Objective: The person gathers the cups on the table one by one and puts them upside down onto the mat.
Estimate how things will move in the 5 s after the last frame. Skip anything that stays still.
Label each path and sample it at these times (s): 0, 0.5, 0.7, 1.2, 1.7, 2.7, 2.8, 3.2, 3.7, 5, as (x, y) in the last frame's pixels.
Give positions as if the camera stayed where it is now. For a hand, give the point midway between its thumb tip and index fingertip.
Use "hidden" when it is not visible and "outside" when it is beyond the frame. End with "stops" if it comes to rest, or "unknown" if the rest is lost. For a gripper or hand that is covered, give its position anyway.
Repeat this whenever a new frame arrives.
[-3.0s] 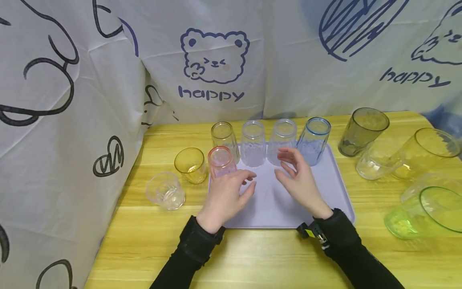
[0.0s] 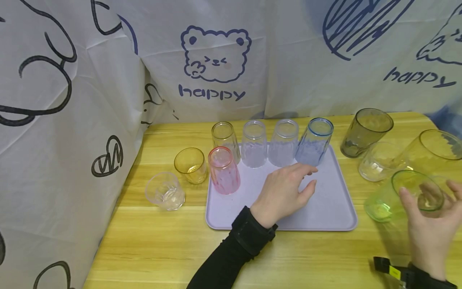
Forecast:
tall green glass: (403, 197) (394, 194) (394, 193) (393, 191) (366, 171) (308, 149) (308, 148) (305, 149) (303, 153) (279, 157)
left hand: (309, 175) (311, 176) (310, 176) (308, 175) (288, 164) (265, 149) (268, 150) (281, 156) (286, 160) (267, 155)
right hand: (411, 184) (397, 186) (388, 185) (384, 180) (357, 163) (316, 137) (315, 137) (313, 136) (313, 138) (307, 141)

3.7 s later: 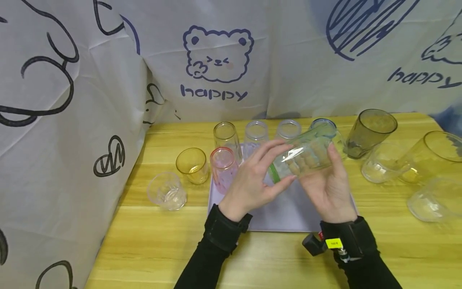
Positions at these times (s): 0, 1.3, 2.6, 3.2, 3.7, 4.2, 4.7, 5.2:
tall green glass: (306, 155) (282, 158) (275, 171) (275, 173) (271, 170) (262, 167) (257, 166) (257, 159)
left hand: (289, 161) (269, 156) (266, 161) (266, 160) (263, 155) (245, 146) (233, 144) (238, 147)
right hand: (316, 139) (310, 142) (271, 173) (269, 174) (267, 173) (258, 170) (253, 168) (252, 164)

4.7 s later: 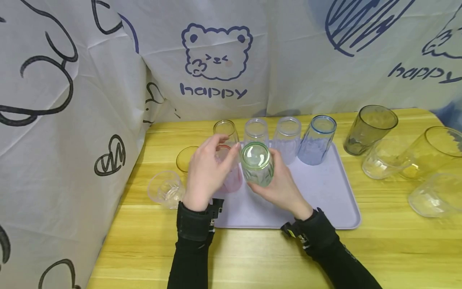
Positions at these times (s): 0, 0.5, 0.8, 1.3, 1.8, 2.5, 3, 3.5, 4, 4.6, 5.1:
left hand: (233, 142) (238, 145) (241, 147) (242, 151) (244, 154) (248, 155) (248, 155) (248, 154) (252, 153) (249, 143) (275, 146)
right hand: (253, 166) (252, 161) (252, 163) (254, 166) (261, 162) (258, 160) (257, 162) (257, 160) (265, 153) (290, 138) (333, 129)

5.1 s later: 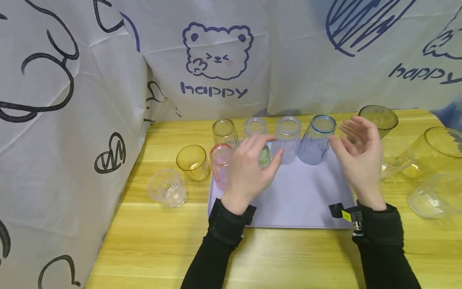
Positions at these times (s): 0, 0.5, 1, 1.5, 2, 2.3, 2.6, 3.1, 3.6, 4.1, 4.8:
tall smoky gray glass: (377, 122) (377, 122) (377, 122) (377, 122) (377, 122) (377, 122) (364, 129) (363, 126) (372, 105) (381, 85) hidden
left hand: (275, 145) (316, 142) (337, 144) (334, 150) (334, 153) (336, 153) (336, 153) (331, 152) (323, 147) (306, 138) (255, 126)
right hand: (333, 129) (380, 108) (396, 95) (384, 100) (367, 103) (358, 108) (355, 118) (356, 117) (368, 97) (383, 84) (342, 105)

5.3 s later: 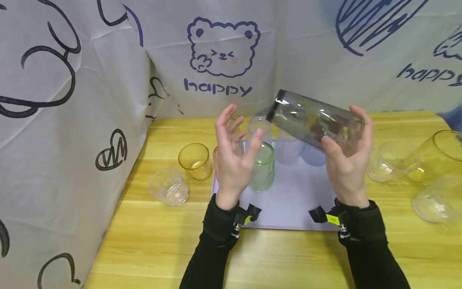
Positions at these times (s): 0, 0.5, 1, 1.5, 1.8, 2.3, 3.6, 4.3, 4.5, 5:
tall smoky gray glass: (315, 123) (298, 131) (289, 134) (286, 138) (287, 139) (292, 146) (300, 152) (310, 150) (318, 148) (314, 153)
left hand: (244, 121) (249, 119) (259, 122) (256, 122) (259, 124) (275, 131) (303, 145) (299, 147) (296, 149) (273, 151)
right hand: (328, 124) (312, 129) (303, 131) (297, 136) (297, 138) (313, 143) (293, 156) (299, 154) (303, 152) (298, 150)

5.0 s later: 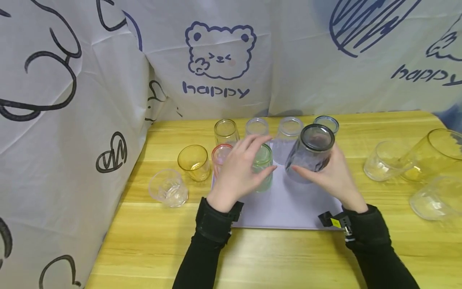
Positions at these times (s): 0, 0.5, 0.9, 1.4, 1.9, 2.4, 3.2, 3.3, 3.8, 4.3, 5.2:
tall smoky gray glass: (310, 153) (300, 159) (295, 163) (291, 166) (291, 167) (291, 167) (292, 167) stops
left hand: (270, 151) (266, 153) (266, 155) (265, 154) (265, 154) (266, 154) (266, 155) (266, 154) (267, 153) (269, 150) (281, 151)
right hand: (295, 150) (287, 157) (285, 161) (283, 165) (290, 161) (289, 157) (286, 159) (286, 158) (290, 156) (295, 148) (309, 141)

